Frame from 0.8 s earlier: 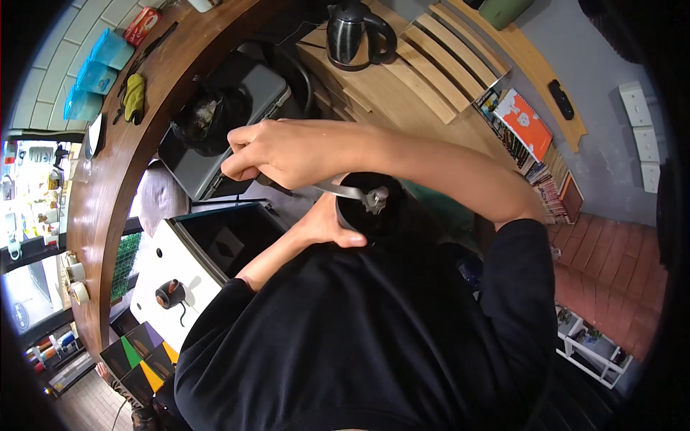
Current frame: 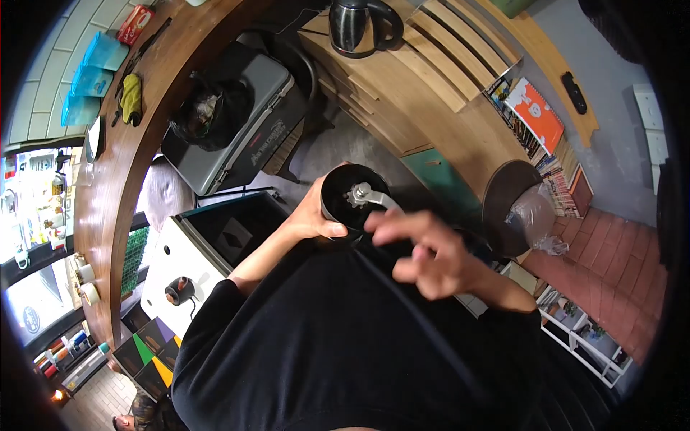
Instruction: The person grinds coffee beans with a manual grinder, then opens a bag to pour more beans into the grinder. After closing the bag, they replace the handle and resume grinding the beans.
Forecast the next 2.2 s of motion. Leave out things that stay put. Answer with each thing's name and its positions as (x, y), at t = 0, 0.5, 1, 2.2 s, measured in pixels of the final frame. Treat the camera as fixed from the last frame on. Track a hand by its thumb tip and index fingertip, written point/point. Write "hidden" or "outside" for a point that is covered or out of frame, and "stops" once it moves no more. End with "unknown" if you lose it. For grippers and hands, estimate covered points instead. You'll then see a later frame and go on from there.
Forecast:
black manual coffee grinder: (355, 201) (380, 222) (347, 215) (340, 205)
metal grinder crank handle: (388, 204) (346, 215) (358, 169) (385, 195)
left hand: (345, 230)/(365, 175) (361, 247)/(370, 202) (319, 238)/(353, 188) (349, 247)/(343, 174)
right hand: (406, 254)/(397, 272) (265, 228)/(268, 219) (373, 145)/(377, 142) (419, 221)/(419, 217)

